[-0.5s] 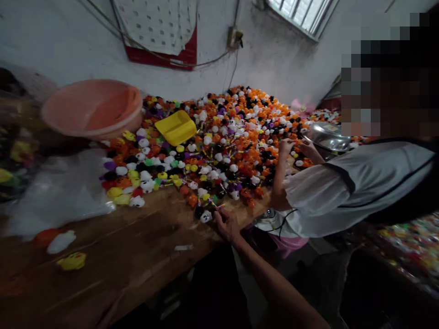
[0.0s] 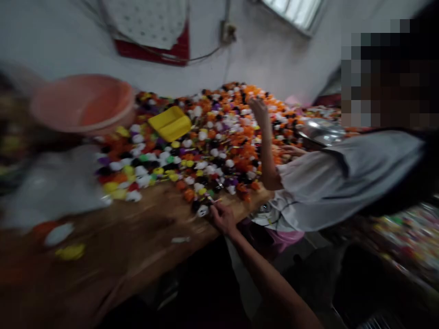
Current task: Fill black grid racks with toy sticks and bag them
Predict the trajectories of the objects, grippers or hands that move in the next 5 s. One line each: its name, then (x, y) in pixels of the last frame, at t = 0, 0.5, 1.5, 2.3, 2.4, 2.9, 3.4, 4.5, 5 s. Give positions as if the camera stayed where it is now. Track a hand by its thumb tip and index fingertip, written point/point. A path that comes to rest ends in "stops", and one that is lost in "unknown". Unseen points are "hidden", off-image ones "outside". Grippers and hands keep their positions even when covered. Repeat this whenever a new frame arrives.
white ghost toy stick with green collar: hidden hidden hidden hidden hidden hidden hidden (153, 170) (169, 254)
right hand: (216, 206)/(216, 214) (212, 202)/(215, 210) (211, 204)/(214, 207) (211, 204)/(213, 210) (212, 204)/(214, 211) (213, 206)/(214, 214) (213, 204)/(214, 215) (153, 178)/(164, 178) (177, 261)/(171, 263)

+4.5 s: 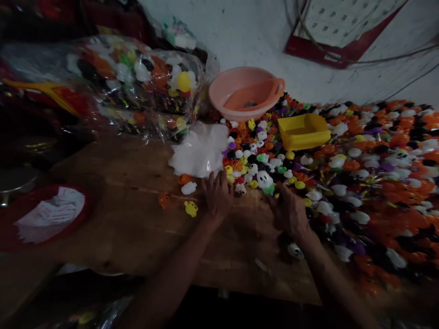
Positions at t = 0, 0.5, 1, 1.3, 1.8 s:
white ghost toy stick with green collar: (266, 184) (251, 292) (258, 247) (260, 228) (264, 221)
left hand: (230, 187)/(225, 171) (217, 183)/(214, 167) (214, 162)/(210, 156) (218, 164)/(213, 162) (236, 168)/(231, 163)
right hand: (266, 194)/(270, 197) (261, 314)/(249, 303) unknown

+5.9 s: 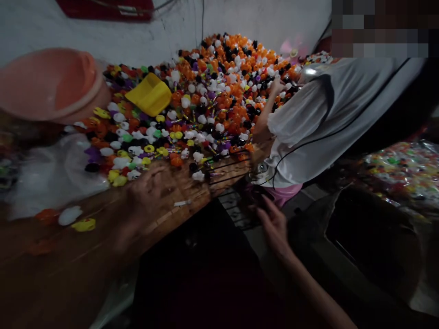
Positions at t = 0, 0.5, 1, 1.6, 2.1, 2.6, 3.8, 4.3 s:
black grid rack: (235, 189) (160, 217) (154, 206) (166, 207) (168, 202) (166, 204) stops
orange pumpkin toy stick with purple collar: hidden hidden hidden (163, 193) (141, 165) (138, 168) (132, 170) (132, 168)
left hand: (159, 175)/(164, 171) (150, 200)/(141, 193) (139, 210)/(120, 195) (141, 201)/(131, 189) (144, 201)/(129, 184) (142, 201)/(131, 183) (143, 201)/(124, 181) (143, 200)/(122, 180)
right hand: (252, 205)/(250, 191) (225, 143)/(222, 142) (206, 135)/(208, 135) (176, 189)/(174, 187) (144, 179)/(145, 184) (136, 185)/(137, 186) (124, 187)/(130, 189) (123, 186)/(131, 187)

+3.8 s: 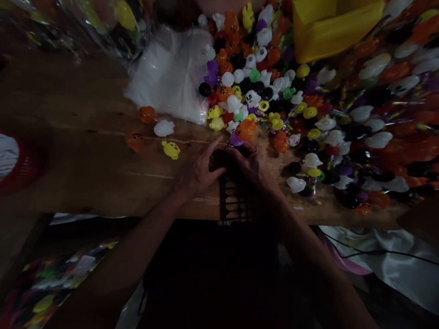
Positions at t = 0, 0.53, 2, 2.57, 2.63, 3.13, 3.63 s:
orange pumpkin toy stick with purple collar: (244, 133) (246, 131) (222, 139) (215, 142) (216, 142) (228, 139) (229, 141)
white ghost toy stick with red collar: hidden hidden hidden (332, 136) (331, 133) (253, 145) (253, 144)
left hand: (222, 168)/(223, 136) (223, 168)/(222, 133) (231, 153)/(222, 145) (229, 156)/(223, 154) stops
right hand: (225, 147)/(224, 151) (225, 146)/(225, 148) (305, 158)/(295, 155) (332, 153)/(327, 154) (328, 151)/(322, 152) (248, 157)/(244, 154) (244, 151)/(243, 155)

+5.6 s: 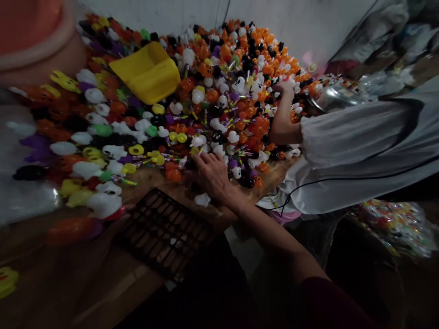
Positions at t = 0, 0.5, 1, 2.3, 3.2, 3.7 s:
orange pumpkin toy stick with purple collar: hidden hidden hidden (112, 214) (101, 216) (94, 217)
white ghost toy stick with red collar: hidden hidden hidden (133, 196) (126, 197) (122, 198)
black toy stick with white collar: hidden (220, 111) (152, 185) (154, 187) (147, 186) (144, 185)
right hand: (189, 166)/(194, 159) (227, 122)/(223, 123) (150, 204)/(150, 200) (136, 209)/(144, 206) (249, 154)/(244, 154) (188, 212)/(193, 208)

